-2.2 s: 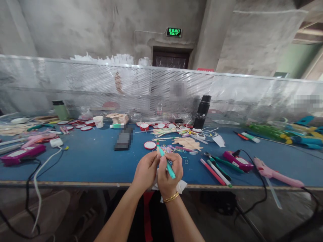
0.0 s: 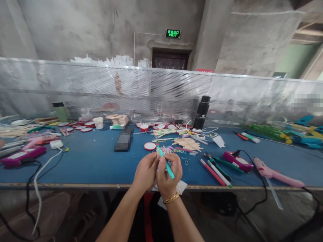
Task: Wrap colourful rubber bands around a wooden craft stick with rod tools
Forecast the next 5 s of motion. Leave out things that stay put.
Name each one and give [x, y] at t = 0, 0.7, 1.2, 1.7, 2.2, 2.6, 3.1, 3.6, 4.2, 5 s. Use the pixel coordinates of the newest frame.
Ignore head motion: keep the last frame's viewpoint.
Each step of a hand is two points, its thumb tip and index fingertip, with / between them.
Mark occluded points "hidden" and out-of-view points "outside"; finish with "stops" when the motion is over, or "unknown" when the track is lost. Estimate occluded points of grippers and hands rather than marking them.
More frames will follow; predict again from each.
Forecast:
teal marker pen: [166, 163] [166, 164] [168, 165] [167, 164] [169, 164] [168, 162] [167, 160] [168, 160] [169, 161] [171, 156]
left hand: [161, 155]/[161, 165] [161, 155]/[161, 165] [161, 155]/[161, 165] [162, 155]/[162, 165] [161, 155]/[162, 165] [161, 155]/[163, 164] [161, 154]/[164, 160] [160, 154]/[163, 160] [161, 155]/[164, 165] [163, 155]/[167, 163]
right hand: [164, 158]/[163, 159] [164, 158]/[162, 160] [166, 159]/[164, 160] [165, 158]/[163, 160] [166, 158]/[164, 160] [166, 157]/[165, 158] [165, 156]/[163, 155] [165, 156]/[164, 155] [168, 156]/[166, 155] [163, 152]/[164, 150]

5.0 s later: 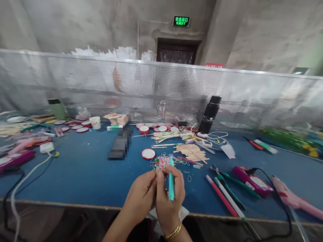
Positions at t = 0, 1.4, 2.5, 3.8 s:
teal marker pen: [172, 178] [169, 175] [174, 180] [168, 186]
left hand: [162, 175]/[167, 182] [164, 175]/[169, 176] [162, 172]/[160, 182] [159, 171]/[158, 181]
right hand: [162, 172]/[163, 169] [160, 169]/[163, 163] [174, 176]/[168, 165] [167, 178]/[164, 179]

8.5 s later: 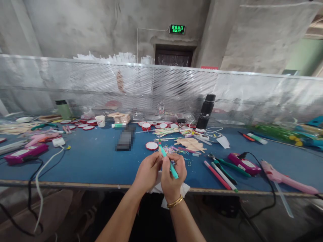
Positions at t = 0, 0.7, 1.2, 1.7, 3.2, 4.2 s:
teal marker pen: [169, 163] [169, 163] [171, 163] [171, 161] [170, 161] [172, 157]
right hand: [167, 158]/[166, 157] [168, 158]/[166, 158] [169, 157]/[168, 158] [170, 156]/[168, 157] [168, 155]/[167, 156] [167, 153]/[165, 150]

